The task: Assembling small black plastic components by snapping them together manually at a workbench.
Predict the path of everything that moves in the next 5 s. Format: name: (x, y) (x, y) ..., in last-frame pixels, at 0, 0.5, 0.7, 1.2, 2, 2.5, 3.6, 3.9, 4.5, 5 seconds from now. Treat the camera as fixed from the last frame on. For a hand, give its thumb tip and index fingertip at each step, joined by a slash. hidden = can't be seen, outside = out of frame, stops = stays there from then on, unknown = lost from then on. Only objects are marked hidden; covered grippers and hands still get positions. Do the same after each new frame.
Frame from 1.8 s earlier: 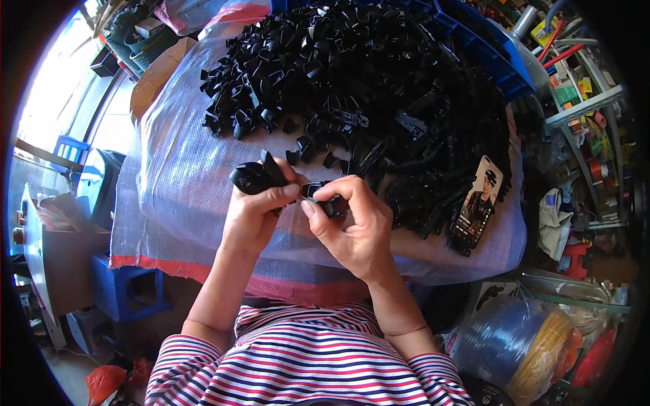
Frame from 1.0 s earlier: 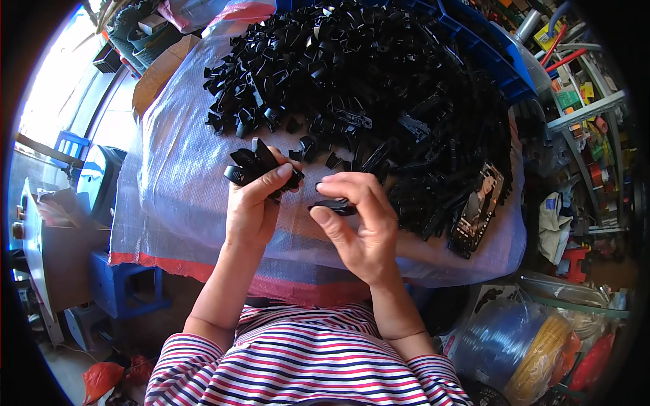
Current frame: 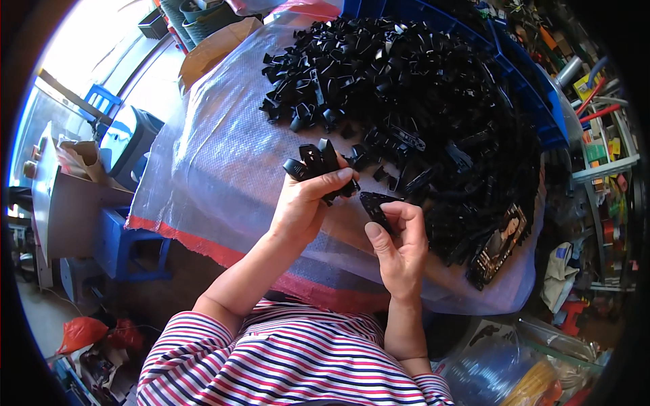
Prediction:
bunch of black plastic clips: (315, 163) (313, 174) (314, 178) (301, 180) (370, 200) (516, 132) hidden hidden hidden hidden
long black plastic piece: (378, 211) (366, 205) (365, 203) (372, 198) hidden hidden hidden hidden hidden hidden
long black plastic piece: hidden hidden hidden hidden hidden hidden hidden (376, 214) (366, 230) (367, 230)
left hand: (346, 171)/(342, 163) (351, 177)/(339, 168) (354, 181)/(341, 172) (337, 180)/(336, 171) (348, 207)/(375, 192) (367, 203)/(370, 153) (370, 187)/(386, 160) (360, 215)/(381, 189) (314, 142)/(321, 131) (329, 133)/(341, 123)
right hand: (369, 225)/(383, 204) (373, 218)/(372, 205) (371, 213)/(369, 206) (364, 206)/(372, 192) (351, 222)/(403, 175) (537, 129)/(494, 113) (393, 214)/(414, 174) (374, 226)/(397, 210) (367, 238)/(375, 221) (366, 237)/(375, 220)

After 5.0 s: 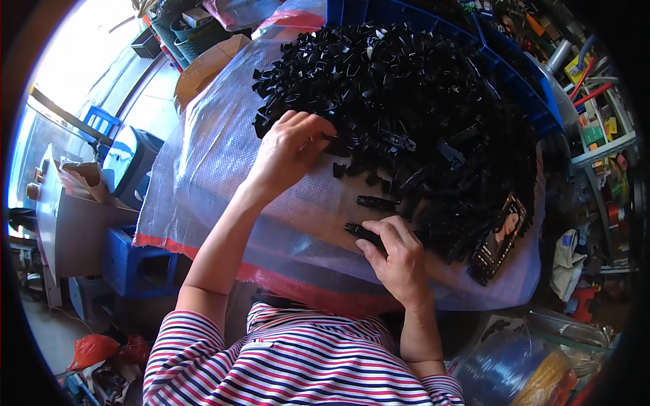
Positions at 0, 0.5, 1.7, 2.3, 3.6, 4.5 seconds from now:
long black plastic piece: (364, 234) (360, 236) (363, 216) (359, 216) (277, 156) (325, 199)
left hand: (320, 143)/(330, 132) (330, 151)/(332, 143) (350, 197)/(355, 195) (341, 178)/(348, 188) (290, 152)/(291, 141) (351, 184)/(354, 181)
right hand: (363, 241)/(371, 225) (359, 248)/(367, 228) (350, 225)/(368, 202) (359, 227)/(366, 213) (382, 227)/(386, 218) (356, 215)/(369, 199)

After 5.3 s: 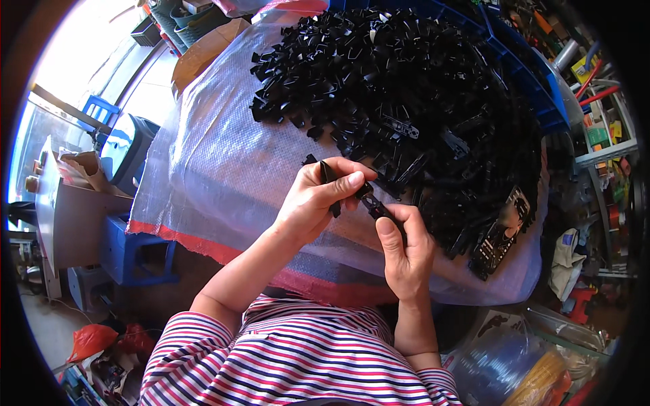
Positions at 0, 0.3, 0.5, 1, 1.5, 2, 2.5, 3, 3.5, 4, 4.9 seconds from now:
bunch of black plastic clips: hidden hidden (323, 208) (276, 159) (285, 163) (323, 185) (317, 176) (321, 178) (318, 196) (285, 126) (306, 160)
long black plastic piece: (386, 184) (386, 184) (386, 184) (377, 185) (372, 202) (378, 204) (381, 210) (378, 210) (360, 206) hidden hidden
small black plastic clip: (310, 160) (310, 160) (310, 160) (310, 160) (319, 173) (360, 192) (353, 189) (356, 190) hidden hidden hidden
left hand: (357, 175)/(367, 173) (363, 188)/(364, 186) (342, 198)/(348, 194) (299, 157)/(302, 138) (311, 178)/(321, 162) (352, 188)/(354, 178) (348, 177)/(349, 174) (352, 178)/(351, 175) (351, 193)/(351, 187) (309, 129)/(303, 118) (331, 170)/(331, 157)
right hand: (384, 219)/(385, 214) (374, 213)/(377, 211) (346, 216)/(353, 214) (381, 199)/(384, 184) (369, 210)/(380, 192) (357, 207)/(371, 187) (370, 212)/(379, 194) (381, 214)/(382, 207) (355, 208)/(360, 208) (419, 183)/(415, 173) (355, 229)/(383, 208)

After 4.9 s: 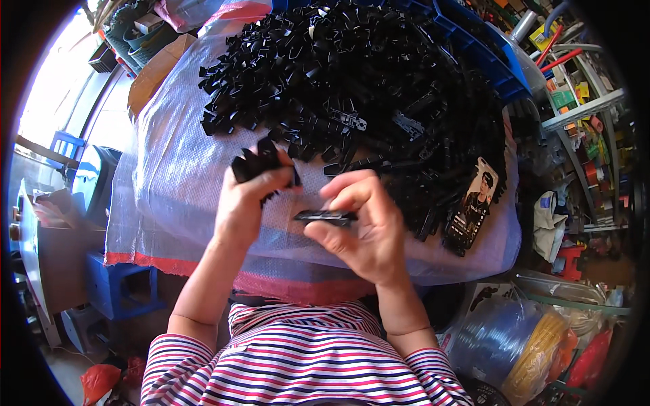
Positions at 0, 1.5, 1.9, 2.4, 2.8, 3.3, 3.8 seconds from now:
bunch of black plastic clips: (257, 166) (269, 180) (263, 183) (229, 164) (249, 167) (276, 172) (283, 177)
long black plastic piece: (327, 216) (325, 199) (311, 183) hidden hidden hidden hidden
long black plastic piece: hidden hidden hidden (346, 168) (320, 212) (326, 185) (341, 191)
left hand: (283, 172)/(282, 160) (300, 174)/(300, 171) (288, 176)/(293, 166) (238, 162)/(247, 139) (277, 135)/(270, 113) (301, 180)/(301, 164) (315, 184)/(309, 170)
right hand: (312, 226)/(337, 201) (328, 206)/(331, 197) (307, 188)/(315, 185) (371, 170)/(363, 153) (325, 219)/(324, 207) (307, 191)/(322, 171) (326, 190)/(336, 178)

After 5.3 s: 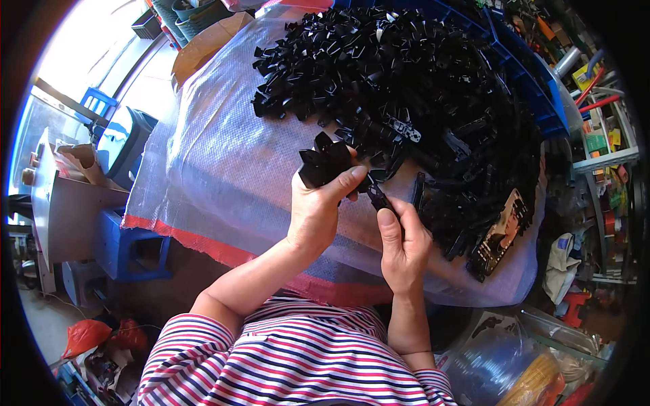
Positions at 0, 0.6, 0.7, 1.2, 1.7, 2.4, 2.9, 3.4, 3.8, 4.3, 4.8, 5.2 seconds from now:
bunch of black plastic clips: (326, 162) (321, 158) (325, 158) (320, 163) (319, 164) (305, 167) (328, 175) (333, 177) (343, 185) (421, 189) hidden hidden
long black plastic piece: (381, 201) (374, 197) (376, 198) (373, 197) (369, 197) (353, 186) (367, 203) (371, 200) hidden hidden hidden hidden
left hand: (360, 170)/(352, 154) (356, 169)/(345, 149) (358, 169)/(349, 148) (355, 171)/(345, 151) (354, 170)/(344, 153) (331, 165)/(328, 154) (343, 169)/(351, 164) (345, 174)/(355, 175) (350, 178)/(367, 177) (407, 237)/(407, 179) (343, 174)/(354, 156) (346, 156)/(343, 141)
right hand: (384, 212)/(382, 201) (381, 207)/(379, 199) (383, 208)/(380, 200) (382, 208)/(378, 202) (378, 207)/(375, 202) (348, 190)/(359, 184) (364, 207)/(375, 189) (365, 204)/(378, 178) (342, 212)/(374, 169) (426, 209)/(438, 172) (576, 60)/(569, 66) (426, 192)/(431, 179)

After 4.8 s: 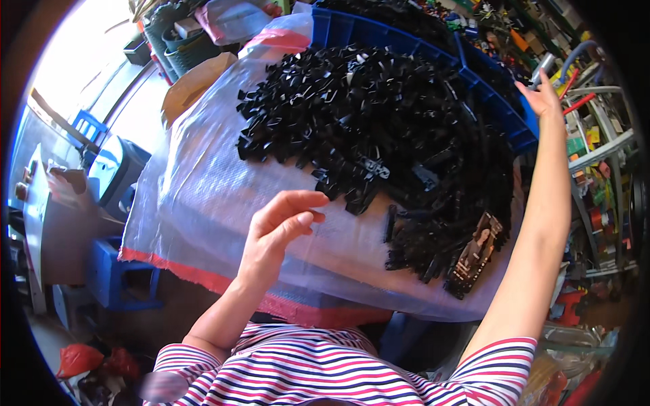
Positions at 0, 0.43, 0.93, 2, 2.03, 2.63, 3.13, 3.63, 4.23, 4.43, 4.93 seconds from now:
long black plastic piece: (390, 223) (381, 224) (364, 244) (344, 240) (344, 239) (304, 206) (303, 215) (302, 221) (293, 220) stops
long black plastic piece: hidden hidden hidden hidden hidden hidden hidden (363, 235) (343, 249) (356, 247) (350, 243)
small black plastic clip: hidden hidden hidden hidden hidden hidden hidden (314, 216) (330, 230) (333, 225) (324, 226)
left hand: (308, 216)/(319, 198) (314, 196)/(310, 182) (300, 207)/(311, 183) (328, 215)/(334, 215) (329, 216)/(335, 215) (294, 197)/(314, 198) (317, 208)/(318, 193) (304, 212)/(309, 200) (323, 222)/(324, 215) (321, 215)/(327, 213) (322, 215)/(324, 213)
right hand: (535, 65)/(529, 73) (390, 221)/(394, 209) (358, 248)/(365, 229) (354, 248)/(353, 240) (354, 247)/(353, 240) (331, 211)/(337, 208) (370, 196)/(369, 182) (353, 238)/(363, 229) (333, 253)/(342, 237) (352, 253)/(357, 238) (352, 247)/(354, 239)

